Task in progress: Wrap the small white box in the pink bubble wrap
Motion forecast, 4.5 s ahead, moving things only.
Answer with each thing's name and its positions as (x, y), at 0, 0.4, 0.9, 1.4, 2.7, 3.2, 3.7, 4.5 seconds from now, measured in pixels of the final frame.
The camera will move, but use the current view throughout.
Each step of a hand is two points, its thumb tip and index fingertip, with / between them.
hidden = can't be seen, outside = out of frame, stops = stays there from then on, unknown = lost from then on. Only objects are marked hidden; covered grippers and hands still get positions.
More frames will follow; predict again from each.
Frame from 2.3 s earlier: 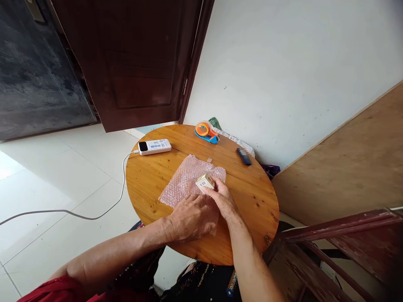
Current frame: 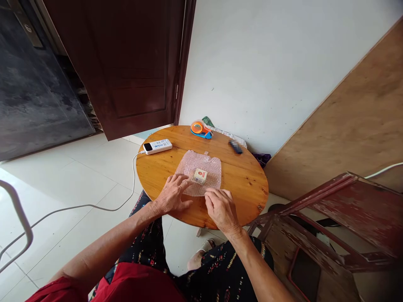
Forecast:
left hand: (190, 200)/(194, 183) (195, 183)/(196, 182) (195, 183)/(196, 182) (198, 174)/(198, 174) (199, 178)/(200, 173) (186, 173)/(188, 169) (181, 174)/(178, 170) (201, 177)/(203, 178)
right hand: (208, 194)/(203, 197) (214, 182)/(211, 188) (204, 178)/(199, 172) (213, 172)/(208, 167) (210, 178)/(205, 177) (203, 184)/(196, 179) (203, 183)/(193, 179) (200, 182)/(197, 164)

